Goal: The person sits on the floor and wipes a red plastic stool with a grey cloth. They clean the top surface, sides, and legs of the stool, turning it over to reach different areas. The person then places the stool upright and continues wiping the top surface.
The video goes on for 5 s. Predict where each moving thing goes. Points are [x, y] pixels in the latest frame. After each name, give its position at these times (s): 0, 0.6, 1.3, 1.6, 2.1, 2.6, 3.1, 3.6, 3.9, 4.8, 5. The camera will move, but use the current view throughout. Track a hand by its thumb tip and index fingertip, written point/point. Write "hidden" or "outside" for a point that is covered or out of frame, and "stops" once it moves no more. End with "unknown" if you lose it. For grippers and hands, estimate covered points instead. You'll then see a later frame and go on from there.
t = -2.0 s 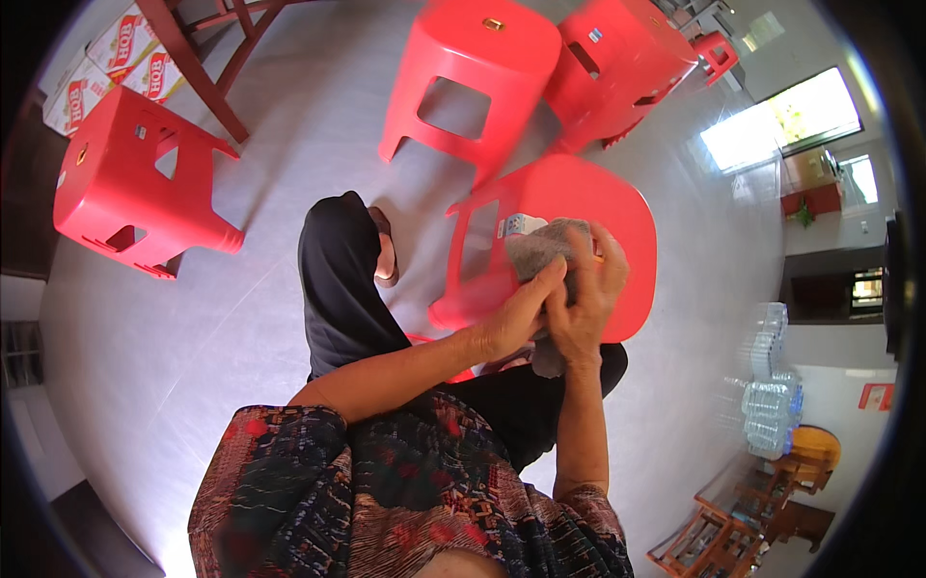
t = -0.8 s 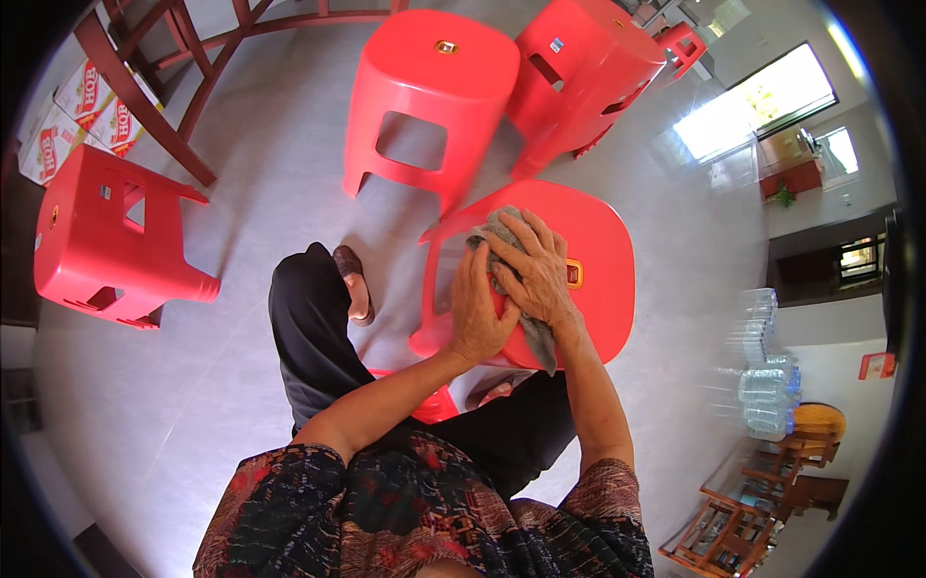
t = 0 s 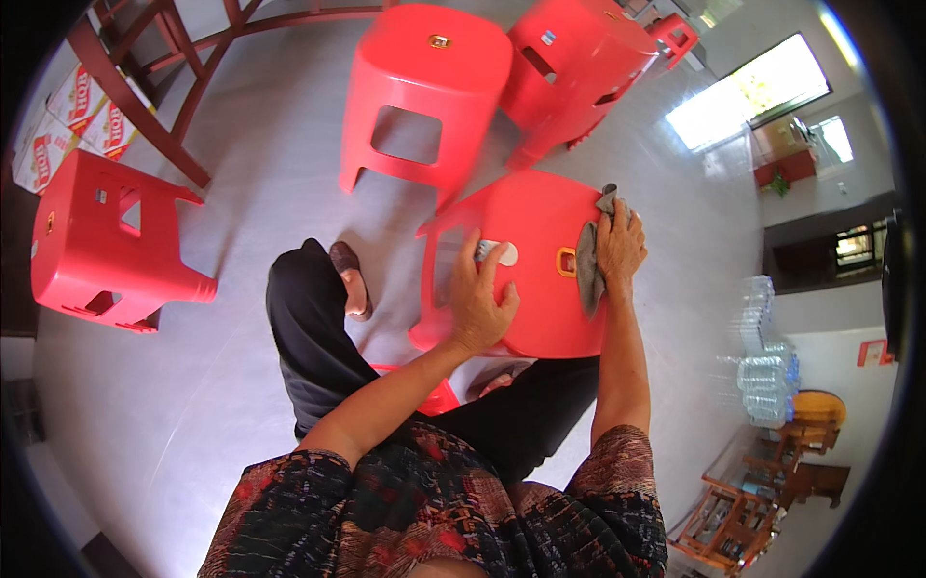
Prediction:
red plastic stool: [521, 267] [537, 269] [537, 264] [555, 270] [547, 276] [554, 269] [561, 268] [572, 280] stops
grey cloth: [593, 257] [547, 330] [555, 232] [497, 226] [592, 322] [508, 269] [585, 325] [528, 335] [585, 324] [513, 336] [532, 327]
left hand: [507, 287]/[503, 244] [508, 284]/[500, 243] [509, 291]/[486, 239] [505, 287]/[482, 232] [504, 281]/[483, 231] [482, 262]/[464, 225] [536, 328]/[555, 287] [535, 327]/[558, 285] unknown
right hand: [603, 217]/[617, 202] [549, 324]/[561, 293] [556, 182]/[560, 170] [487, 190]/[491, 165] [619, 297]/[631, 293] [495, 287]/[513, 266] [604, 318]/[623, 305] [559, 326]/[555, 318] [610, 310]/[618, 301] [533, 335]/[532, 334] [552, 321]/[554, 318]

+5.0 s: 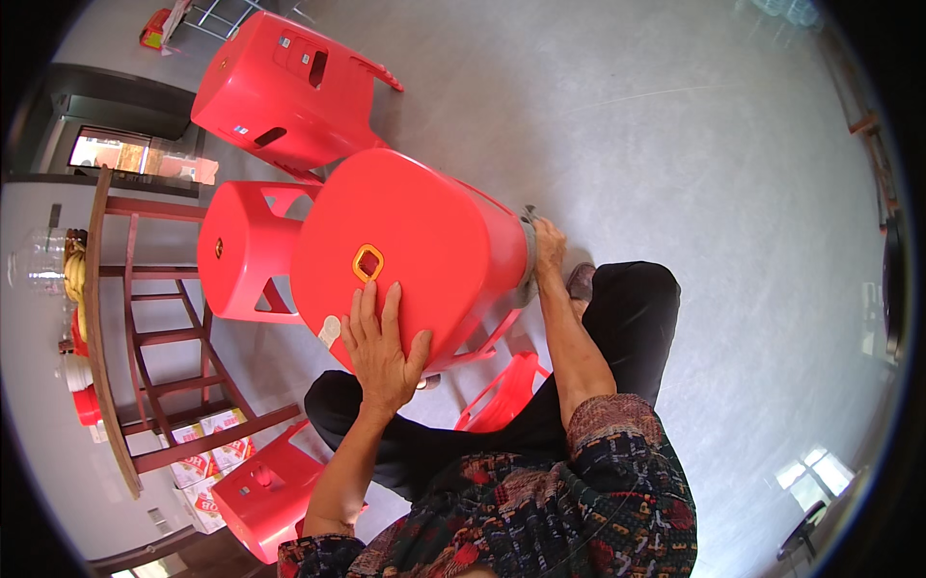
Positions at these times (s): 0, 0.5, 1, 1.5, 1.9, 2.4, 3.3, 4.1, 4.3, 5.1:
red plastic stool: [408, 260] [408, 265] [407, 270] [396, 266] [395, 257] [392, 294] [391, 297] [396, 299] stops
grey cloth: [528, 249] [511, 241] [496, 316] [534, 236] [514, 224] [504, 310] [433, 229] [507, 269] [531, 299] [492, 237]
right hand: [534, 224]/[537, 215] [519, 208]/[526, 202] [523, 300]/[519, 301] [542, 229]/[545, 216] [483, 182]/[475, 182] [498, 260]/[492, 265] [401, 197]/[392, 199] [504, 232]/[505, 241] [518, 264]/[524, 273] [485, 240]/[493, 213]

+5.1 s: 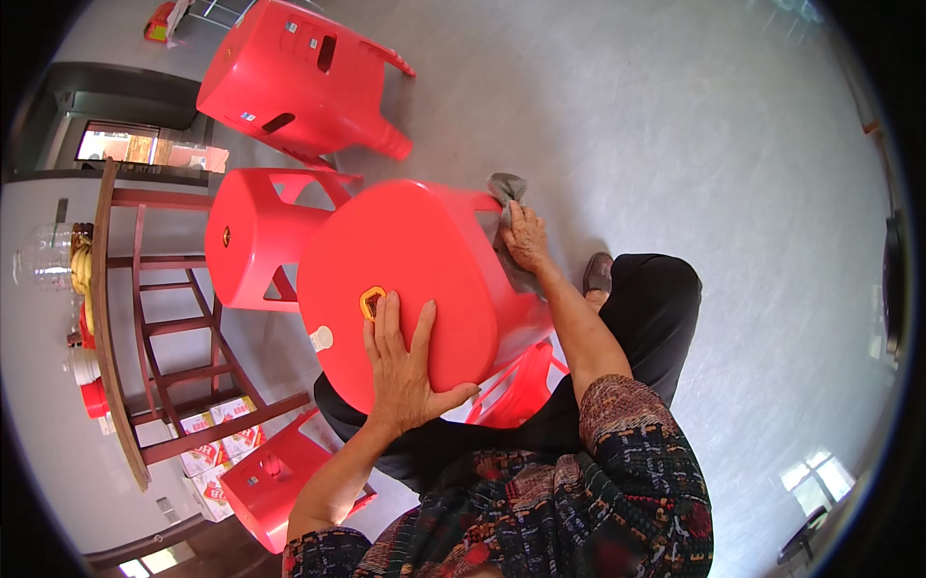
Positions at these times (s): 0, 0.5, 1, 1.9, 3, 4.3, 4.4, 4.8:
red plastic stool: [417, 292] [418, 296] [428, 286] [406, 295] [404, 262] [465, 289] [462, 286] [455, 293]
grey cloth: [509, 224] [553, 294] [563, 307] [540, 279] [454, 335] [435, 136] [448, 90] [448, 85]
left hand: [476, 385]/[429, 304] [473, 378]/[428, 301] [474, 394]/[423, 314] [478, 379]/[430, 303] [435, 404]/[389, 364] [419, 336]/[428, 352] [422, 340]/[432, 351] [419, 348]/[426, 357]
right hand: [502, 227]/[511, 200] [537, 284]/[546, 291] [549, 294]/[549, 303] [532, 263]/[536, 261] [424, 335]/[432, 317] [440, 149]/[442, 134] [453, 99]/[456, 85] [455, 93]/[451, 82]

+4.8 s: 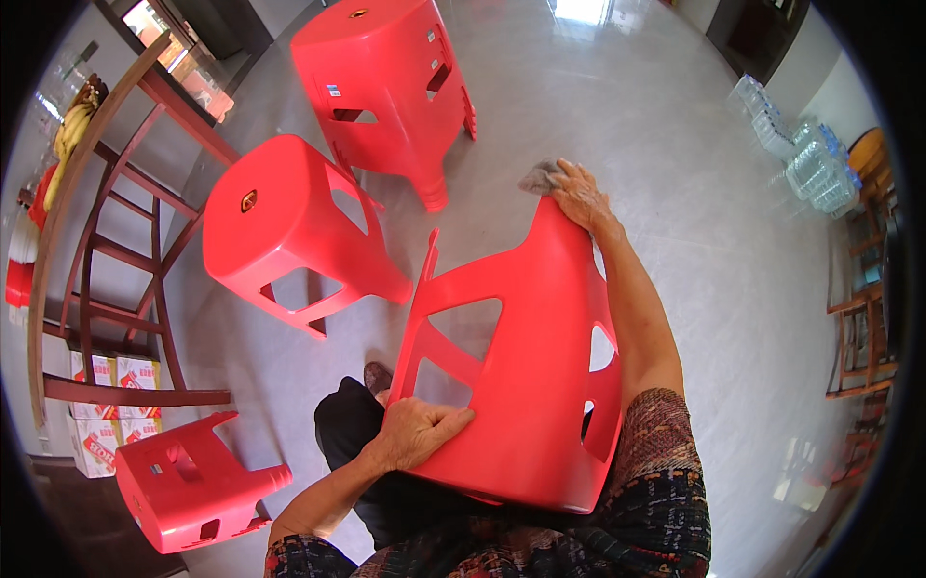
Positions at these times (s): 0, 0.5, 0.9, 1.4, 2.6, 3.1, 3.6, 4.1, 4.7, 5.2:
red plastic stool: [514, 376] [515, 383] [516, 383] [516, 370] [544, 369] [515, 354] [502, 339] [497, 342] [502, 349] [508, 359]
grey cloth: [547, 179] [521, 238] [491, 358] [514, 311] [619, 261] [492, 271] [468, 193] [460, 224] [468, 373] [605, 397]
left hand: [466, 416]/[455, 423] [462, 396]/[450, 408] [423, 374]/[404, 355] [431, 363]/[418, 345] [445, 342]/[474, 344] [457, 349]/[479, 365] [465, 356]/[470, 377] [464, 353]/[468, 379] [394, 334]/[458, 333] [397, 327]/[456, 349]
right hand: [552, 190]/[548, 176] [533, 262]/[532, 244] [528, 417]/[517, 386] [543, 341]/[533, 314] [630, 293]/[632, 267] [500, 306]/[494, 270] [485, 215]/[480, 193] [459, 234]/[463, 227] [437, 414]/[437, 378] [589, 449]/[608, 410]

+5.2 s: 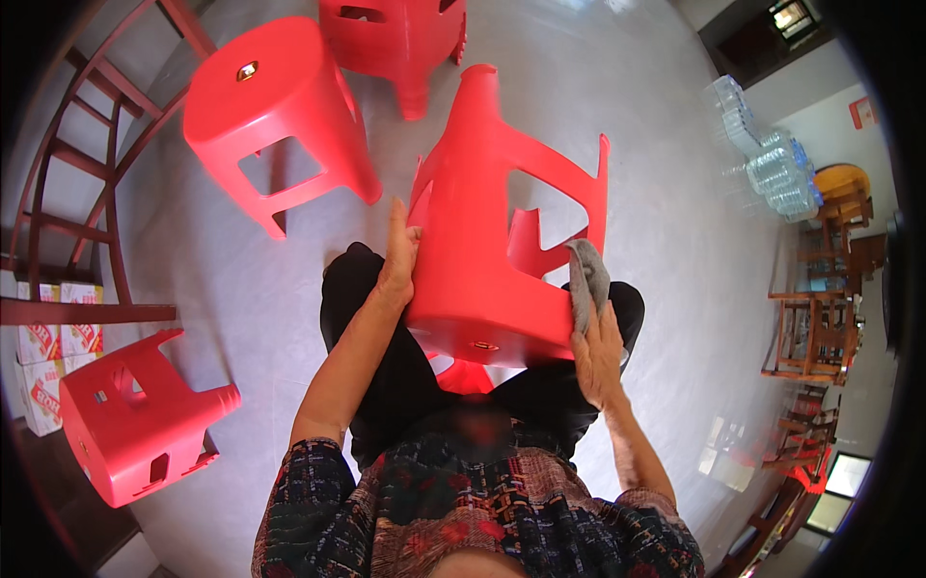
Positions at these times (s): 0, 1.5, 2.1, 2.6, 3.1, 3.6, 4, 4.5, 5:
red plastic stool: [499, 238] [471, 203] [465, 223] [477, 214] [478, 214] [480, 212] [484, 217] [483, 229] [537, 260]
grey cloth: [586, 286] [431, 161] [441, 158] [484, 234] [579, 205] [519, 273] [520, 307] [557, 237] [684, 198]
left hand: [392, 197]/[443, 230] [479, 259]/[448, 236] [396, 208]/[439, 213] [406, 204]/[440, 209] [451, 233]/[445, 236] [460, 241]/[453, 240] [462, 247]/[458, 240] [351, 228]/[353, 227] [423, 284]/[457, 260]
right hand: [571, 336]/[587, 299] [410, 197]/[414, 196] [441, 178]/[436, 165] [484, 283]/[489, 243] [572, 248]/[573, 236] [508, 312]/[514, 293] [506, 355]/[524, 281] [533, 285]/[547, 226] [668, 230]/[648, 179]

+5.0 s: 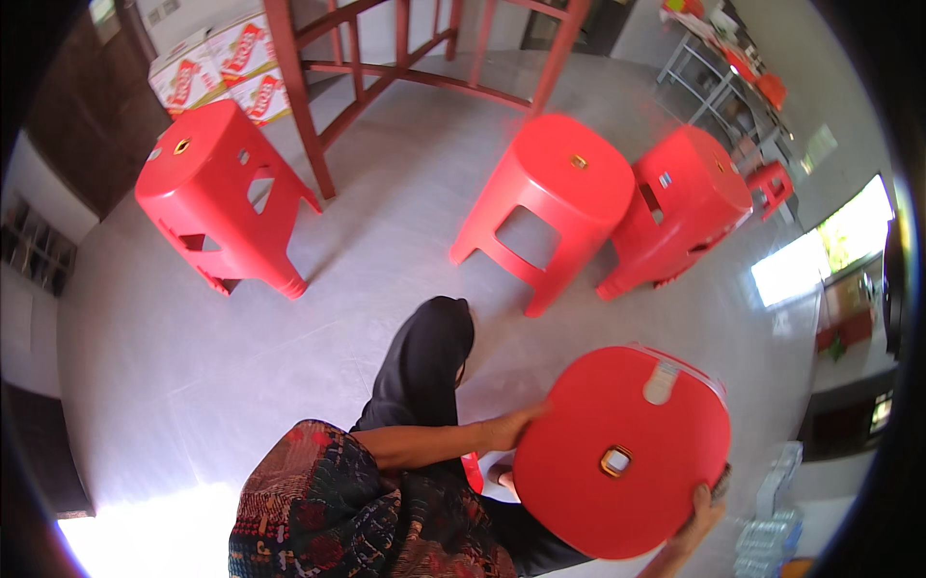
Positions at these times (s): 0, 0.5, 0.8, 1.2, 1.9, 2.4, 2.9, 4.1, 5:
red plastic stool: [622, 451] [748, 360] [707, 168] [177, 106] [63, 178] [110, 112] [161, 117] [211, 172] [246, 165]
grey cloth: [721, 480] hidden hidden hidden [266, 155] [197, 107] [244, 167] [492, 331] [575, 361]
left hand: [555, 402]/[570, 409] [737, 393]/[699, 285] unknown
right hand: [702, 488]/[710, 459] [831, 400]/[825, 357] [870, 250]/[842, 191] outside [257, 115]/[227, 135] [190, 92]/[178, 97] [233, 186]/[221, 178] [488, 328]/[483, 322] [575, 358]/[574, 346]

